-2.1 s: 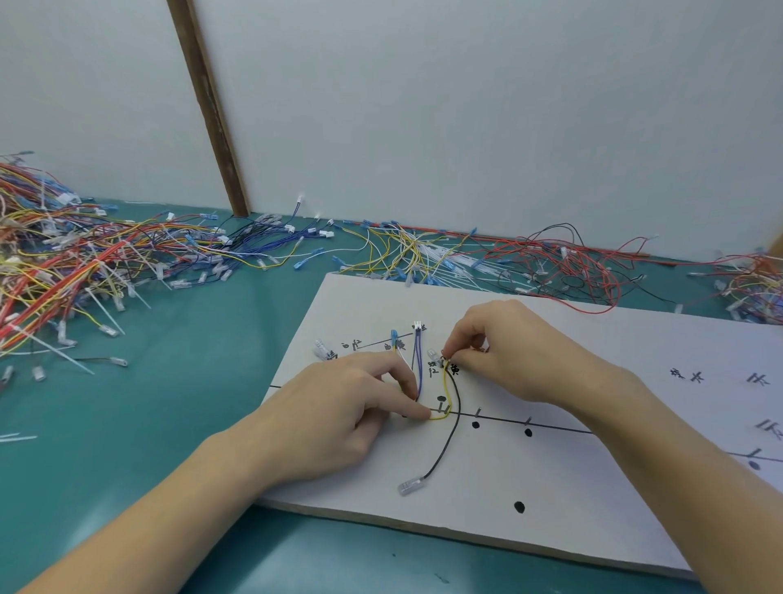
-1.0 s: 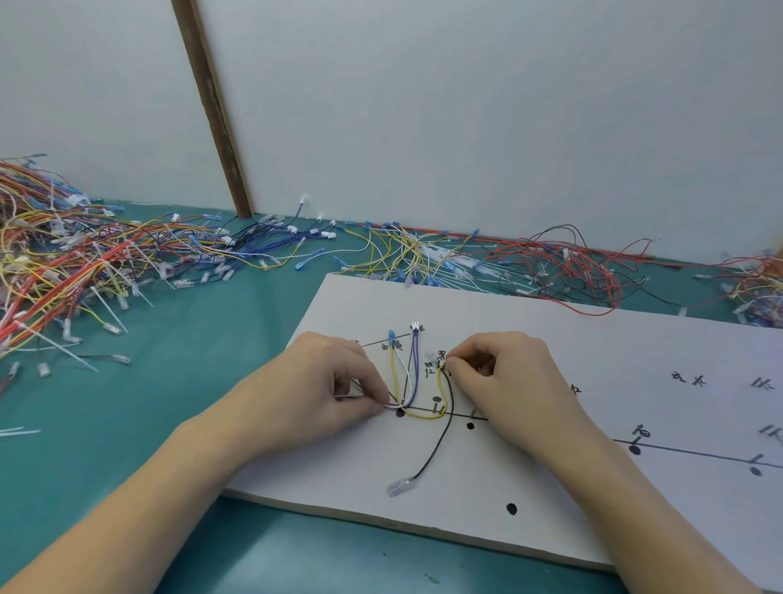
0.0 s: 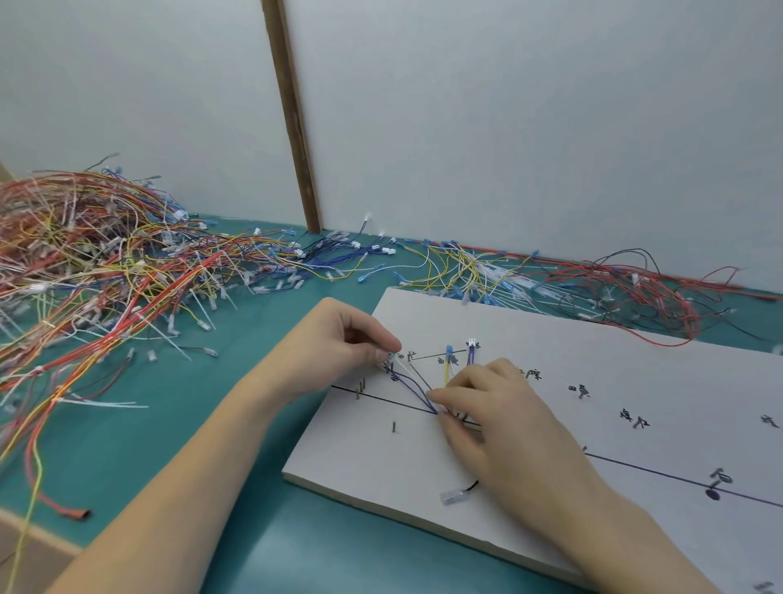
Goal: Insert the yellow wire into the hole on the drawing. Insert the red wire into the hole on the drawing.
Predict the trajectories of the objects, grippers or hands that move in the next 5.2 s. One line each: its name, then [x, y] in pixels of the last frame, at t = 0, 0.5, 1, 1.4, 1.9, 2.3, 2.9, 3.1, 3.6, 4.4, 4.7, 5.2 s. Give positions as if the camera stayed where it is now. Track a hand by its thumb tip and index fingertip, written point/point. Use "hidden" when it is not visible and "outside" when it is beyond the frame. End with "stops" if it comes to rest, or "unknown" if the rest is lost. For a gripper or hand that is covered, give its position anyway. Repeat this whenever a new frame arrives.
yellow, white and blue wire bundle with black lead: [431, 405] [422, 392] [415, 392] [427, 403] [426, 398] [459, 415] [456, 413] [452, 407] [451, 402] [455, 415] stops
red wire with blue connector: hidden hidden hidden hidden hidden hidden hidden [581, 262] [496, 223] [499, 45] [615, 69] [474, 314]
left hand: [377, 356]/[395, 348] [379, 355]/[400, 358] [387, 357]/[400, 358] [388, 358]/[398, 358] [394, 359]/[404, 356] [391, 360]/[393, 350] [385, 336]/[395, 330] [384, 338]/[396, 330] [382, 345]/[397, 333] [389, 319]/[396, 300] [364, 263]/[362, 241] [358, 306]/[355, 303]
right hand: [442, 411]/[422, 401] [436, 417]/[423, 406] [433, 419]/[426, 418] [435, 418]/[422, 398] [438, 419]/[441, 436] [482, 366]/[460, 358] [516, 248]/[504, 251] [509, 251]/[499, 253] [506, 222]/[502, 226] [514, 29]/[511, 39] [443, 147]/[453, 166] [476, 303]/[450, 306]

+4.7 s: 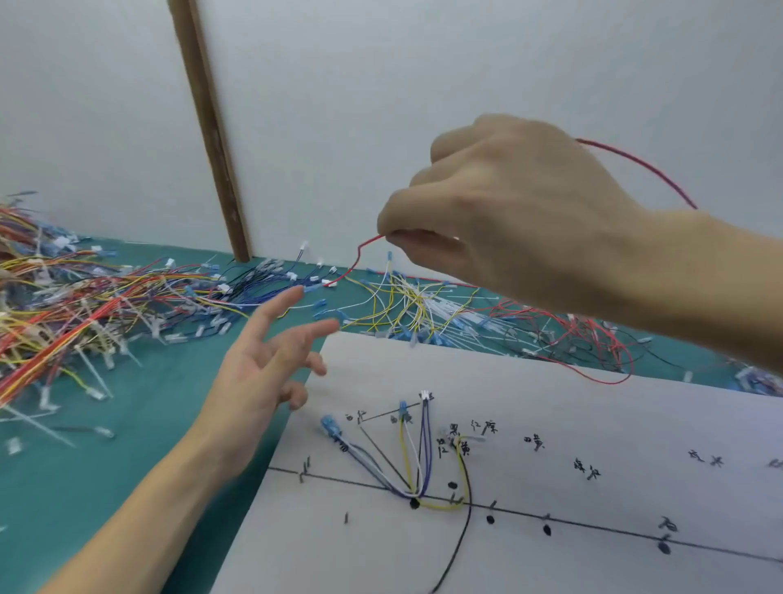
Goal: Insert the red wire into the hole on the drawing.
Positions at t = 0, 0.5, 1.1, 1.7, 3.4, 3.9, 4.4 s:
red wire with blue connector: [587, 142] [446, 378] [531, 525] [544, 566] hidden hidden hidden
left hand: [308, 325]/[304, 292] [300, 368]/[297, 367] [298, 449]/[306, 445] [312, 471]/[321, 452] unknown
right hand: [402, 208]/[410, 223] [465, 441]/[424, 422] [763, 570]/[656, 539] outside unknown

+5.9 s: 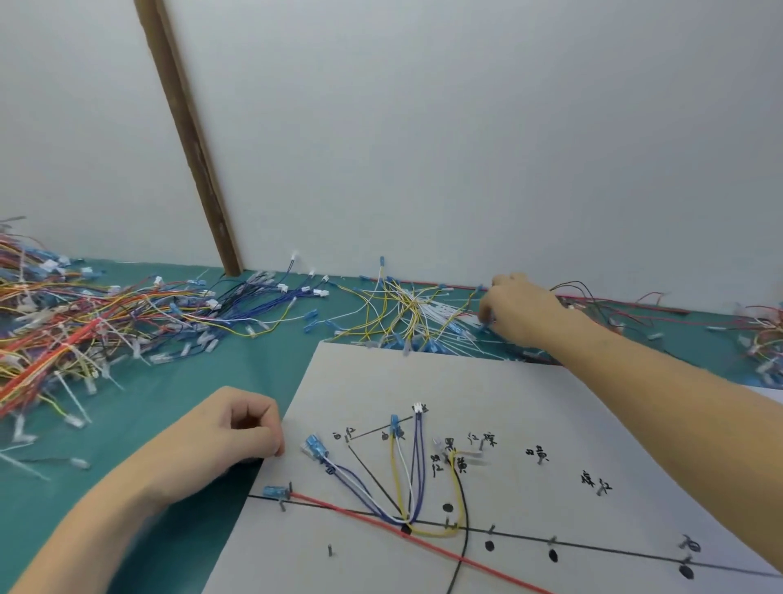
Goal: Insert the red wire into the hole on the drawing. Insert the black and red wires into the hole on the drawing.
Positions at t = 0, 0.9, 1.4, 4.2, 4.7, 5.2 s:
joined black and red wires: [569, 300] [583, 205] [547, 260] hidden hidden hidden
left hand: [277, 448]/[267, 459] [431, 239]/[442, 232] [544, 180]/[550, 192] unknown
right hand: [493, 317]/[482, 319] [625, 82]/[602, 86] [535, 222]/[529, 224] unknown

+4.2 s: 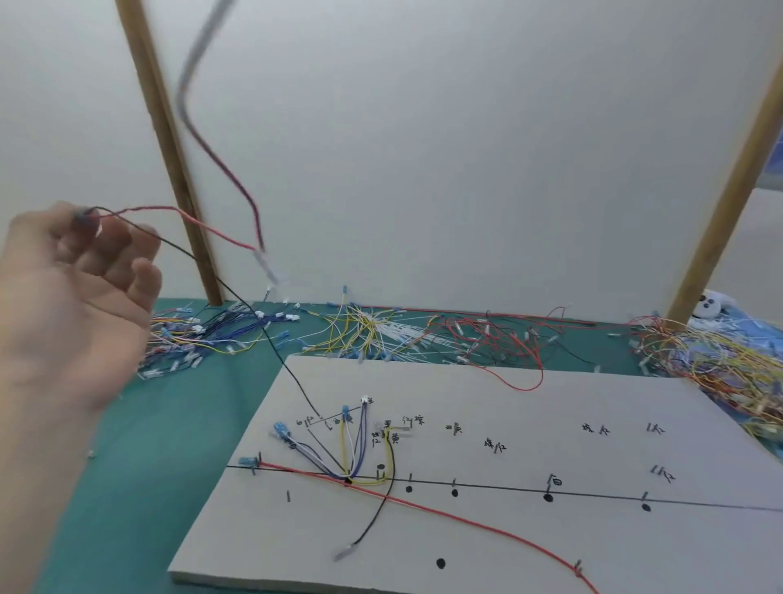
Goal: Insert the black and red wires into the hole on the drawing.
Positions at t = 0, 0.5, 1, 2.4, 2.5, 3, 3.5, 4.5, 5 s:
joined black and red wires: hidden hidden hidden [341, 501] [361, 509] [426, 495] [442, 517] [434, 476] [432, 460]

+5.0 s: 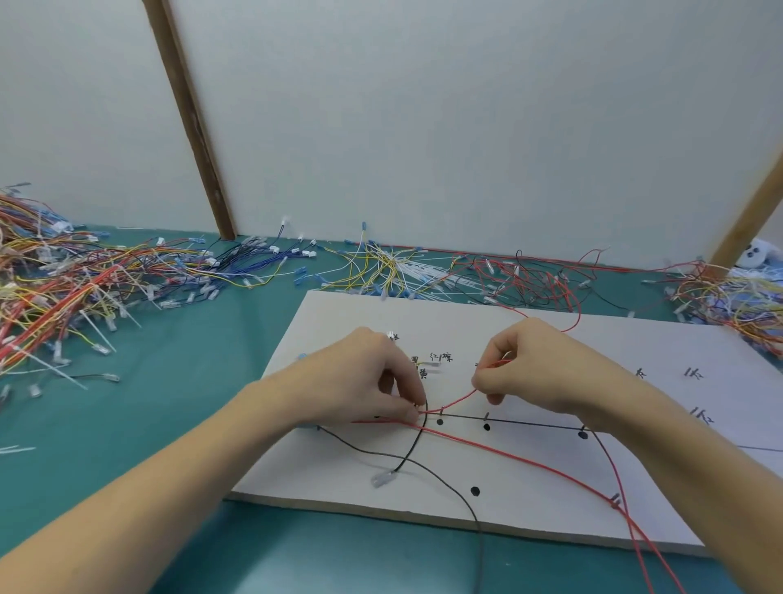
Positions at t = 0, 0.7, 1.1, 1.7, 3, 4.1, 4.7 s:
joined black and red wires: [465, 397] [421, 380] [422, 393] [423, 400] [457, 451] [526, 459] [525, 461]
left hand: [418, 411]/[423, 405] [411, 411]/[423, 407] [410, 409]/[419, 404] [413, 412]/[394, 407] [415, 412]/[418, 406] stops
right hand: [479, 381]/[483, 390] [417, 351]/[417, 351] [418, 356]/[420, 361] [410, 365]/[407, 368] [531, 495]/[498, 497] [766, 543]/[750, 552] [744, 560]/[727, 584]

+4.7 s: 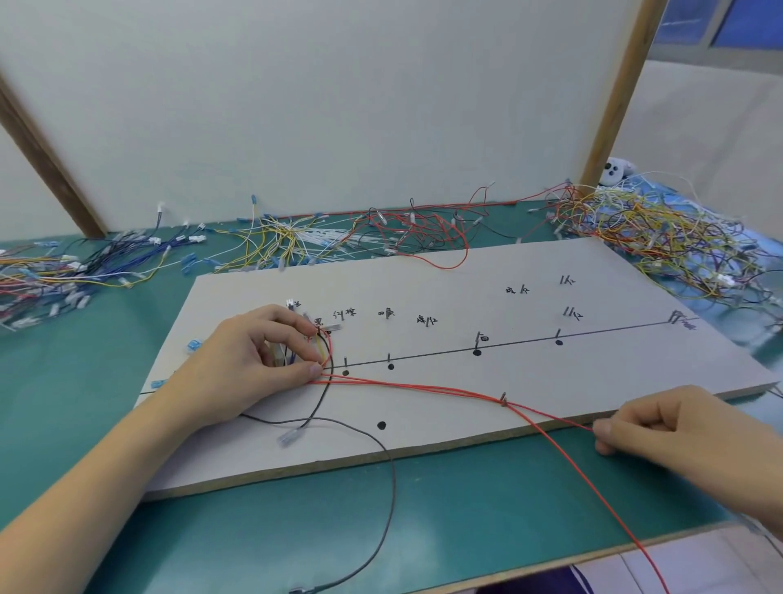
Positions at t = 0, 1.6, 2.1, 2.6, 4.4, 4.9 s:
joined black and red wires: [422, 386] hidden hidden [356, 371] stops

